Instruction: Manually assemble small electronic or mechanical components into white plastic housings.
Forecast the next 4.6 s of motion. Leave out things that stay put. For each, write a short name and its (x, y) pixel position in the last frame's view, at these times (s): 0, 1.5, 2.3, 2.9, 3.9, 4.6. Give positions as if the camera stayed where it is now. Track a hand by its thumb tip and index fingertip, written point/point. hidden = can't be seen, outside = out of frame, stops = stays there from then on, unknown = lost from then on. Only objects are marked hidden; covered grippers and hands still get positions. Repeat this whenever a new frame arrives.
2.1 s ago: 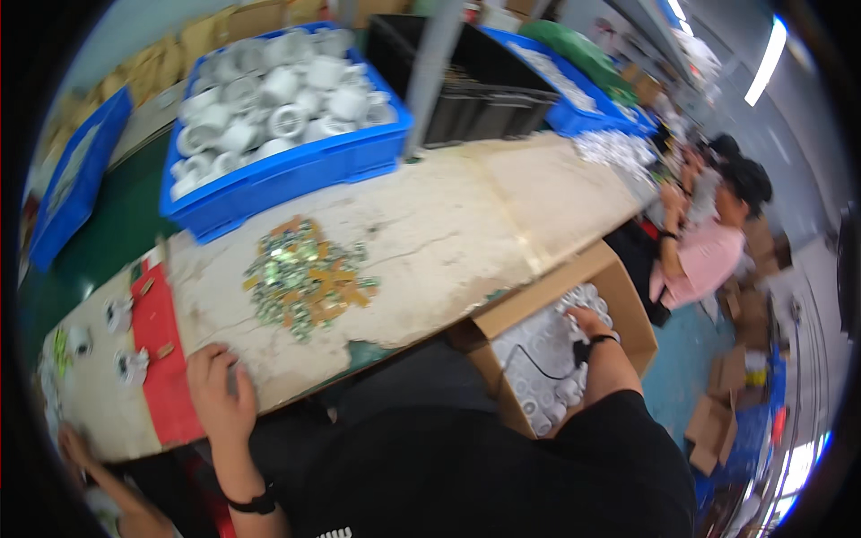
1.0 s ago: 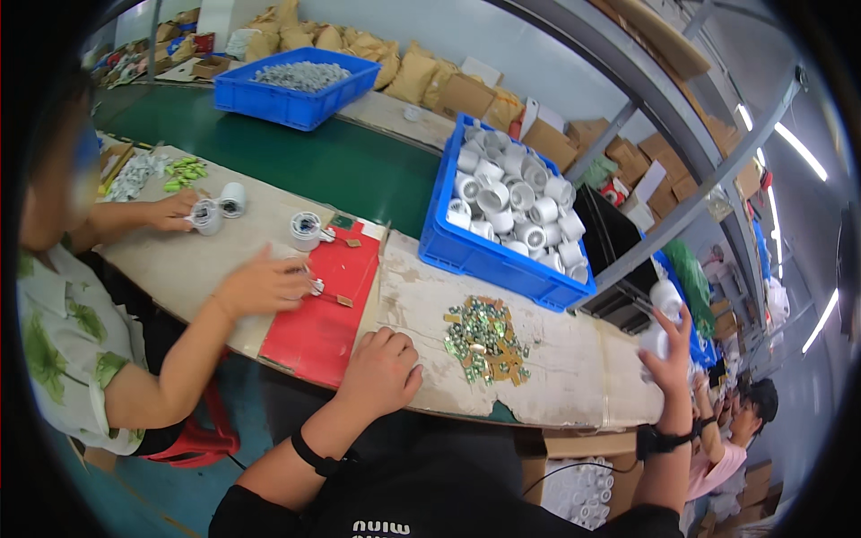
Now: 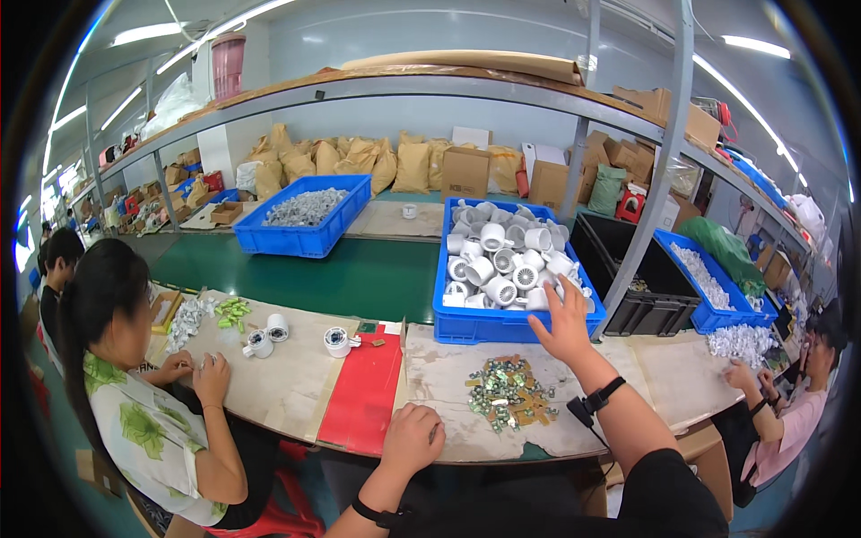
white plastic fan housing: hidden hidden hidden (715, 407) (488, 368) (503, 362)
small wired motor unit: hidden (700, 369) (700, 369) (700, 369) hidden (529, 351)
left hand: (441, 427)/(438, 425) (438, 432)/(434, 426) (449, 433)/(444, 428) (447, 431)/(443, 429) (501, 379)/(477, 332) (505, 377)/(510, 346)
right hand: (533, 320)/(547, 284) (683, 522)/(684, 525) (678, 523)/(686, 516) (700, 428)/(704, 412) (688, 365)/(713, 362) (528, 378)/(522, 344)

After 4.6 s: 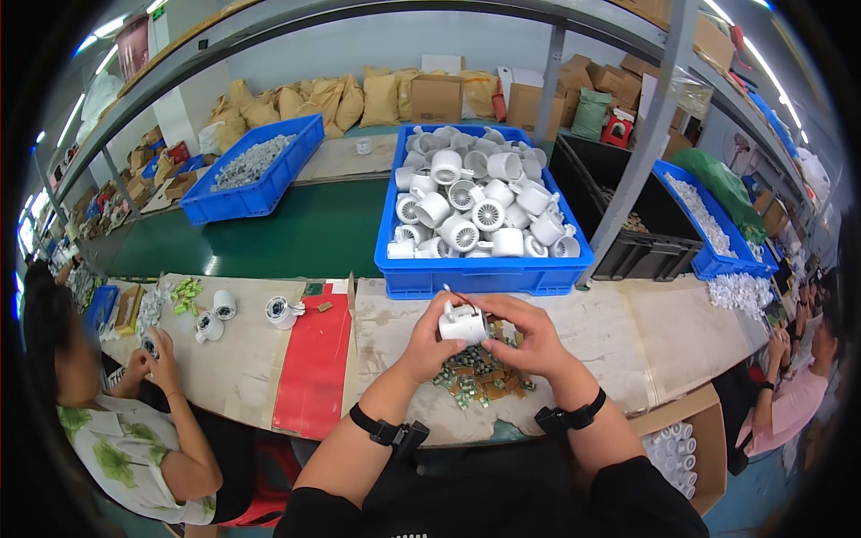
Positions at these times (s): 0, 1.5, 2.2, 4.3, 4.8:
white plastic fan housing: (459, 324) (451, 351) (450, 340) (456, 352) (447, 343)
left hand: (462, 343)/(469, 302) (461, 316)/(463, 314) (472, 330)/(474, 325) (476, 337)/(477, 338) (466, 329)/(465, 331)
right hand: (490, 344)/(479, 303) (512, 318)/(510, 313) (495, 332)/(498, 325) (489, 334)/(489, 327) (490, 331)/(490, 318)

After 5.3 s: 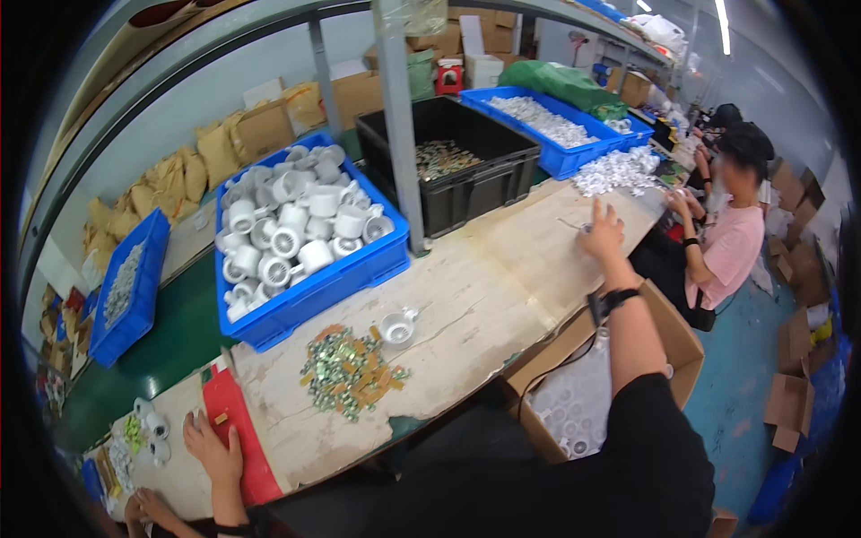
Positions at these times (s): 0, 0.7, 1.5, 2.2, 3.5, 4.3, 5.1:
white plastic fan housing: (220, 405) (180, 426) stops
white plastic fan housing: (398, 328) (321, 339) (365, 326) (354, 358) (339, 358) (332, 358) (327, 366)
small wired motor unit: (587, 230) (397, 321) (321, 334) hidden hidden hidden hidden
small green and brown circuit board: (292, 381) (230, 432) stops
left hand: (229, 432)/(199, 412) (318, 335)/(316, 330) (346, 342)/(333, 311) (308, 325)/(325, 321) (346, 339)/(344, 334) (347, 340)/(348, 337) (345, 347)/(345, 349)
right hand: (581, 235)/(597, 201) (399, 327)/(421, 308) (356, 350)/(338, 304) (403, 321)/(392, 312) (356, 327)/(355, 320) (354, 329)/(357, 330) (357, 339)/(354, 336)

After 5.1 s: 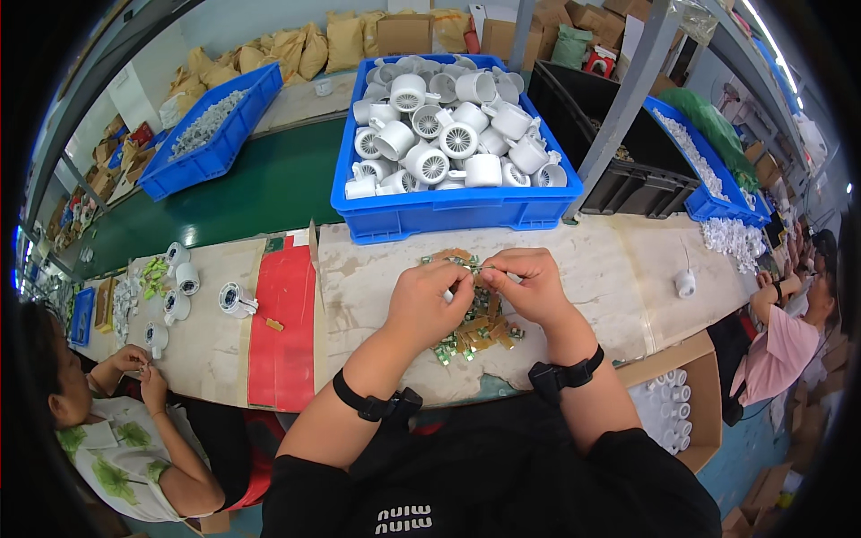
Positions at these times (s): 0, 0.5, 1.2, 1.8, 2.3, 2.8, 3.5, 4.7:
white plastic fan housing: (448, 295) (452, 293) (239, 296) stops
white plastic fan housing: hidden hidden hidden (458, 137) (438, 247) (447, 259) (431, 278) (432, 277)
small wired motor unit: (685, 282) (685, 282) (690, 272) (512, 214) (469, 240) (464, 254) hidden hidden
small green and brown circuit board: (476, 272) (477, 275) (284, 298) stops
small green and brown circuit board: hidden hidden hidden hidden hidden hidden (495, 272) (465, 257)
left hand: (468, 281)/(467, 282) (466, 273)/(466, 274) (297, 305)/(259, 270) (472, 152)/(443, 123) (440, 265)/(440, 226) (462, 278)/(450, 231) (415, 233)/(437, 241) (455, 259)/(454, 256)
right hand: (483, 277)/(480, 272) (477, 273)/(473, 267) (682, 275)/(696, 256) (490, 222)/(508, 187) (454, 263)/(453, 219) (459, 277)/(453, 227) (487, 282)/(483, 272) (470, 241)/(476, 250)

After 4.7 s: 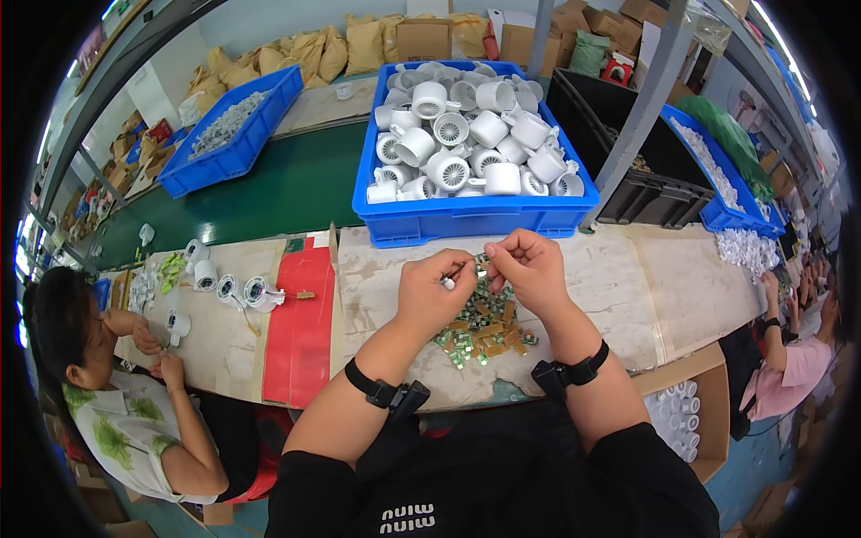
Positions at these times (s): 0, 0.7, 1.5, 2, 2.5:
white plastic fan housing: (448, 282) (450, 283) (449, 284) (378, 286) hidden
small green and brown circuit board: (482, 264) (482, 261) (475, 266) (403, 269) hidden
left hand: (471, 266)/(471, 263) (471, 267)/(470, 262) (471, 268)/(468, 271) (385, 278)/(380, 270) (262, 315)/(231, 286)
right hand: (487, 249)/(492, 258) (488, 247)/(491, 256) (481, 255)/(474, 262) (492, 248)/(487, 241) (464, 271)/(461, 267)

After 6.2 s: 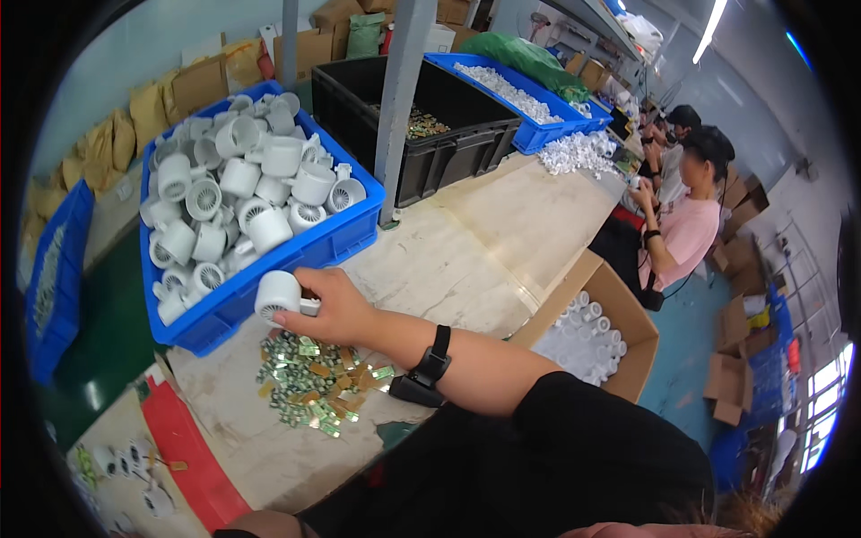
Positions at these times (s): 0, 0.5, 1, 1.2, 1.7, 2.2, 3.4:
white plastic fan housing: (280, 297) (268, 300) (274, 318) (331, 346) (261, 337) (273, 323) (281, 363)
small wired motor unit: hidden (552, 208) (552, 208) (552, 208) (532, 189) (284, 325) hidden
right hand: (279, 320)/(288, 303) (265, 323)/(276, 302) (274, 320)/(263, 299) (320, 360)/(295, 314) (520, 195)/(528, 179) (303, 341)/(270, 286) (345, 319)/(336, 313)

